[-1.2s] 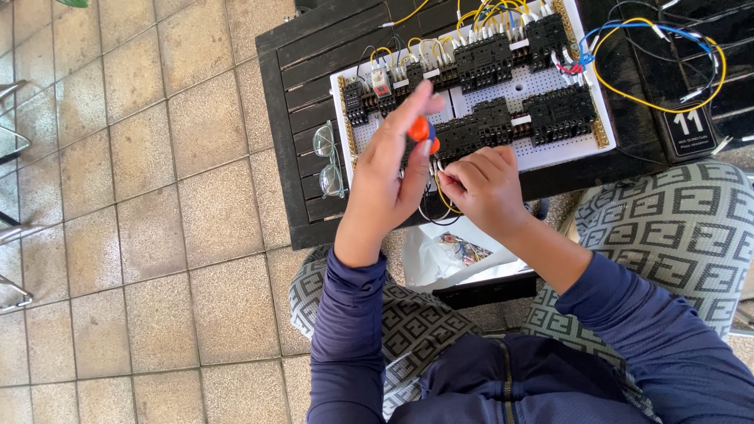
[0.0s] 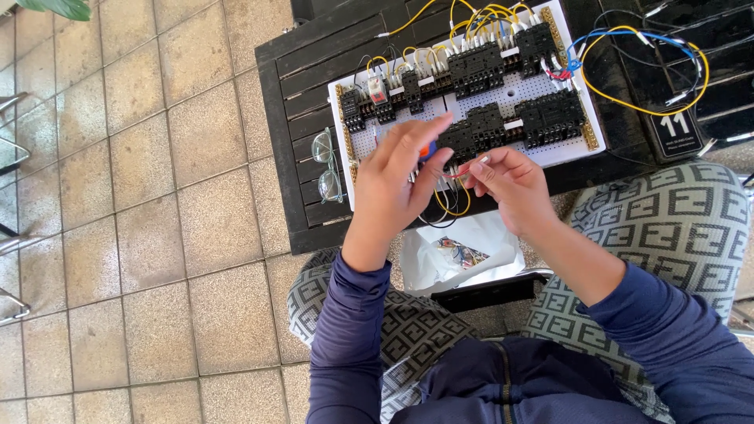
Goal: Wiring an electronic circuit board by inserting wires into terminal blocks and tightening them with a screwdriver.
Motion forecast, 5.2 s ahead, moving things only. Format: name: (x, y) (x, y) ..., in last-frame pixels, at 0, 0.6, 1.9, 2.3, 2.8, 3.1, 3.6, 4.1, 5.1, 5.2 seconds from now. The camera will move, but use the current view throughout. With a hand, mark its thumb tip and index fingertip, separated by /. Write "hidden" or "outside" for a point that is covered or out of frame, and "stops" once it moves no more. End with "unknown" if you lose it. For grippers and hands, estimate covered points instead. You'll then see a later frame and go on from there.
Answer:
orange and blue screwdriver: (425, 151) (438, 163) (470, 152) (448, 155) (476, 165) (478, 154) (482, 135) (467, 145) hidden hidden
left hand: (447, 151)/(448, 113) (453, 158)/(449, 141) (487, 150)/(487, 113) (471, 146)/(458, 110) (485, 162)/(500, 108) (496, 135)/(504, 98) (502, 138)/(492, 96) (484, 132)/(491, 87) (486, 127)/(486, 104) (485, 116)/(469, 113)
right hand: (471, 166)/(476, 169) (476, 170)/(478, 168) (481, 185)/(484, 198) (469, 180)/(468, 192) (472, 179)/(474, 193) (476, 177)/(482, 193) (470, 165)/(487, 193) (468, 174)/(481, 193) stops

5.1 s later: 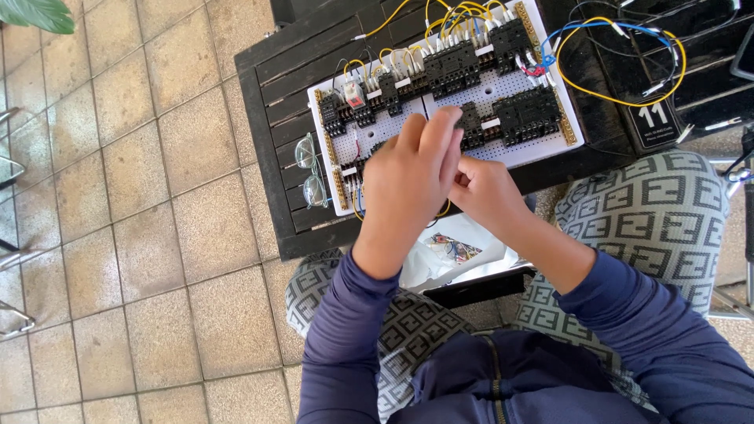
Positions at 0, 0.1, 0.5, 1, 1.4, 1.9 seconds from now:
left hand: (454, 132)/(453, 110) (453, 121)/(437, 119) (450, 128)/(433, 122) (465, 146)/(449, 76) (456, 136)/(451, 117) (483, 142)/(451, 141)
right hand: (445, 176)/(464, 194) (448, 177)/(462, 193) (448, 184)/(465, 194) (447, 182)/(477, 193) (458, 187)/(476, 194) (461, 188)/(464, 194)

